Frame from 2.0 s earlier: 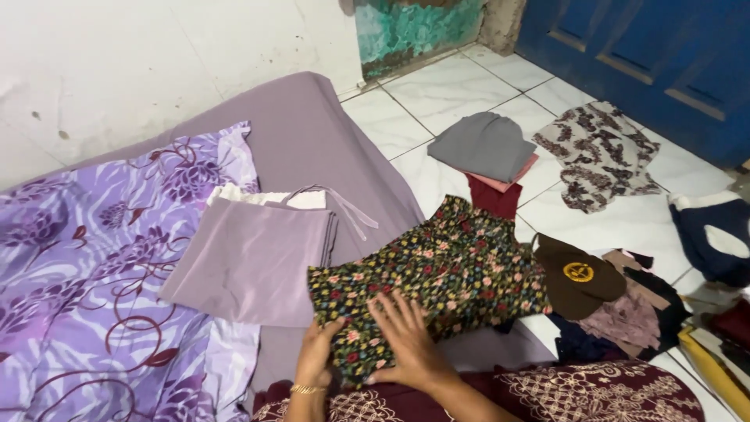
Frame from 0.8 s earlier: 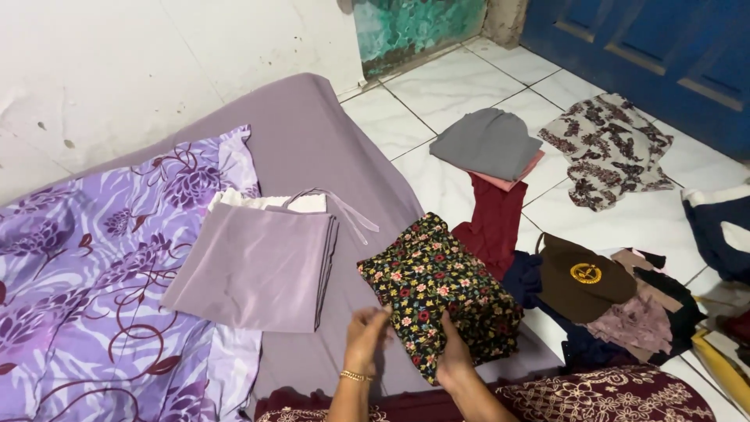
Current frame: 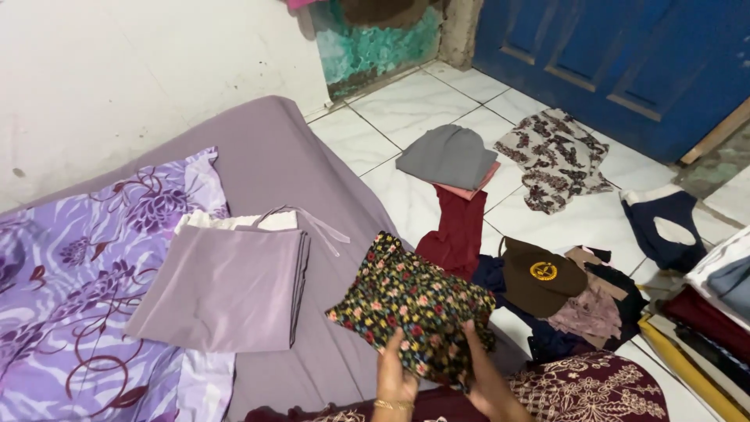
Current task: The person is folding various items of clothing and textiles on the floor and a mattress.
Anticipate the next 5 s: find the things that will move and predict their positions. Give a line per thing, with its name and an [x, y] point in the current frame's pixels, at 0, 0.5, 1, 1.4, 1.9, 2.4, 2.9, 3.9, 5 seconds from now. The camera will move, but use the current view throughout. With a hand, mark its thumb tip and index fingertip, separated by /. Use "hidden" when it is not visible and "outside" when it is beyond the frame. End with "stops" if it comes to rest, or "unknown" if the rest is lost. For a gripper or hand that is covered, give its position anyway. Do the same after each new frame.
black floral garment: [416, 305] [415, 317] [419, 320] [430, 330] [524, 318] [741, 326] outside outside outside
left hand: [402, 327]/[406, 323] [356, 323]/[319, 332] [396, 328]/[394, 308] [414, 333]/[418, 322] [485, 315]/[479, 313] [733, 306]/[699, 298] outside outside [517, 284]/[512, 290]
right hand: [472, 317]/[446, 329] [435, 340]/[479, 342] [433, 340]/[437, 335] [457, 343]/[452, 329] [558, 350]/[579, 347] outside outside outside [669, 315]/[664, 289]

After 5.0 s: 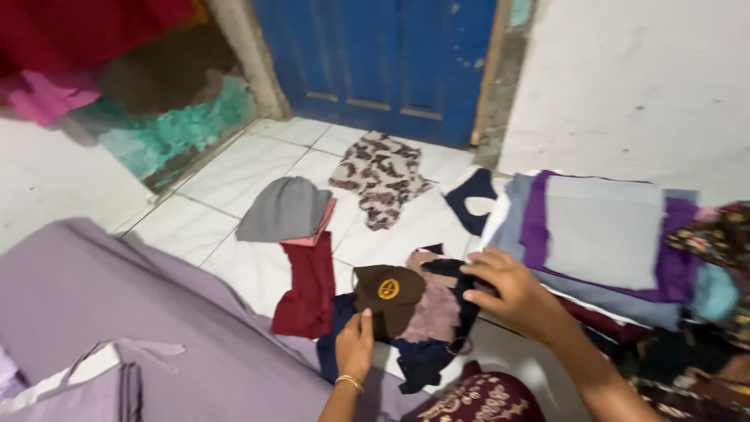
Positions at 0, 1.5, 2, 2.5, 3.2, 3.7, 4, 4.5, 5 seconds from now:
cream floral shorts: [380, 176] [393, 214] [410, 222] [398, 234] [380, 256] [283, 262] [306, 303] [221, 270] outside
right hand: [467, 295]/[461, 271] [405, 248]/[409, 245] [371, 186]/[370, 191] [415, 220]/[400, 208] [376, 240]/[369, 216] [291, 185]/[288, 186] [321, 195]/[316, 196] [242, 222]/[228, 220] outside

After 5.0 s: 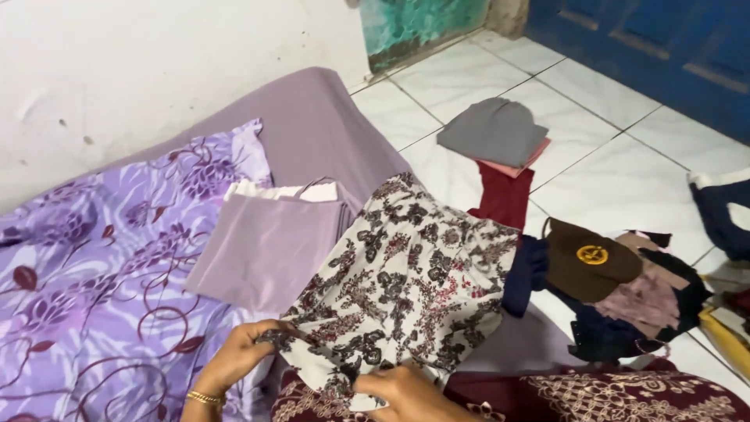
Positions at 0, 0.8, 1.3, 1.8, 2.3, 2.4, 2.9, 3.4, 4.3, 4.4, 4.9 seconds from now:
cream floral shorts: [398, 287] [382, 297] [370, 321] [361, 323] [357, 320] [358, 319] [361, 313] [372, 292] [414, 254] [415, 254] [412, 269]
left hand: [277, 343]/[299, 333] [256, 351]/[274, 344] [228, 394]/[249, 367] [232, 387]/[243, 359] [234, 388]/[239, 362] [235, 388]/[240, 360] [236, 386]/[242, 358] [229, 361]/[240, 348] [364, 280]/[351, 287] [372, 273]/[353, 282] [359, 300]/[345, 304]
right hand: outside/[355, 404] [347, 420]/[340, 411] [390, 291]/[402, 265] [401, 282]/[403, 278] [383, 232]/[379, 224] [376, 226]/[375, 208] [378, 314]/[384, 287] [328, 398]/[314, 392] [402, 332]/[401, 289] [408, 327]/[402, 290] [432, 347]/[406, 321]

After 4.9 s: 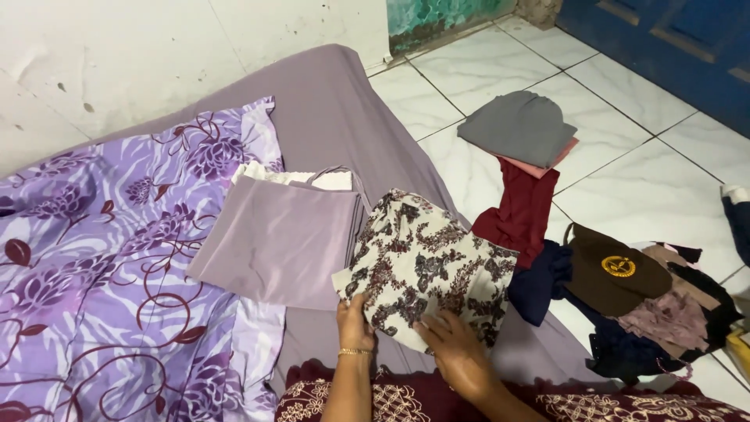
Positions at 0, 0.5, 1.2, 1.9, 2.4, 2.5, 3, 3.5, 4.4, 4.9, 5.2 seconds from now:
cream floral shorts: [425, 267] [426, 286] [395, 173] [404, 274] [441, 270] [440, 269] [437, 271] [433, 267] stops
brown cap with yellow emblem: [615, 271] [615, 271] [615, 271] [615, 271] [615, 271] [615, 271] [615, 271] [615, 271] [615, 271] [552, 229] [533, 227]
dusty pink garment: [666, 320] [666, 320] [666, 320] [666, 320] [666, 320] [666, 320] [666, 320] [666, 320] [654, 307] [593, 240] [571, 250]
left hand: [370, 295]/[354, 298] [363, 299]/[351, 319] [335, 194]/[339, 190] [364, 301]/[348, 312] [465, 334]/[463, 302] [458, 324]/[467, 301] [486, 347]/[484, 310] [455, 326]/[456, 313] [476, 307]/[452, 269] [470, 305]/[453, 273] [469, 305]/[453, 273]
right hand: [442, 348]/[417, 320] [465, 370]/[433, 339] [508, 219]/[478, 197] [451, 326]/[441, 316] [454, 241]/[470, 238] [440, 242]/[472, 220] [464, 220]/[467, 212] [409, 264]/[408, 236] [630, 299]/[676, 300] [587, 264]/[595, 238] [550, 279]/[566, 249]

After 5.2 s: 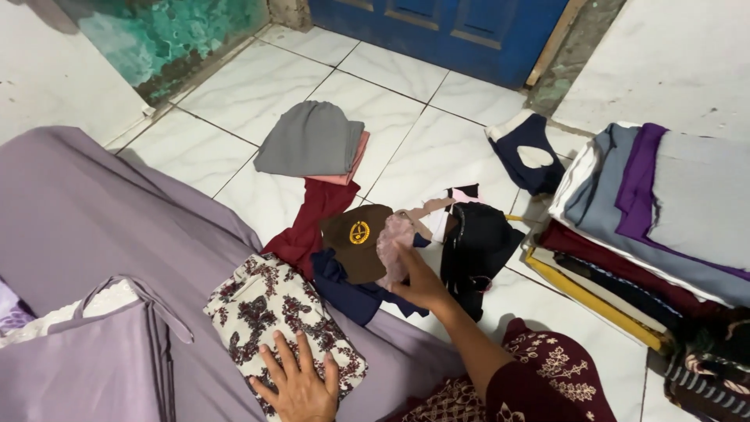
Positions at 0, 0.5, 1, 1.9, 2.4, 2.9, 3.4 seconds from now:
brown cap with yellow emblem: [357, 239] [361, 238] [361, 238] [361, 238] [385, 212] [447, 158] [447, 158]
maroon cloth: [309, 225] [309, 225] [309, 225] [309, 225] [309, 225] [309, 225] [328, 216]
navy cloth: [348, 290] [348, 290] [348, 290] [348, 290] [352, 252] [405, 189] [405, 189]
dusty pink garment: [396, 246] [418, 246] [418, 246] [418, 246] [440, 233] [469, 203] [469, 203]
black garment: [478, 249] [475, 241] [476, 238] [462, 219] stops
right hand: [392, 281]/[394, 244] [472, 258]/[503, 235] [468, 271]/[482, 263] [360, 296]/[367, 242] [377, 265]/[367, 248] [366, 205]/[341, 193] [357, 206]/[351, 192]

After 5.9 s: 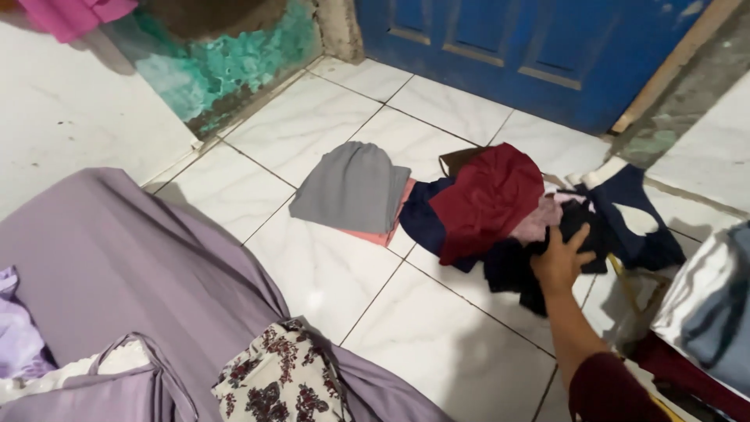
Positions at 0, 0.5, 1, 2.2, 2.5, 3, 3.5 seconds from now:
cream floral shorts: [281, 381] [281, 381] [281, 381] outside outside [462, 362] [521, 221]
navy cloth: [425, 217] [424, 212] [441, 200] stops
dusty pink garment: [540, 218] [532, 174] [532, 174] [532, 174] [532, 174] [532, 174] hidden
black garment: [568, 246] [561, 214] stops
right hand: [535, 255]/[552, 223] [435, 253]/[426, 234] [420, 258]/[418, 243] outside outside/[378, 411] [481, 355]/[490, 295] [559, 264]/[573, 231]

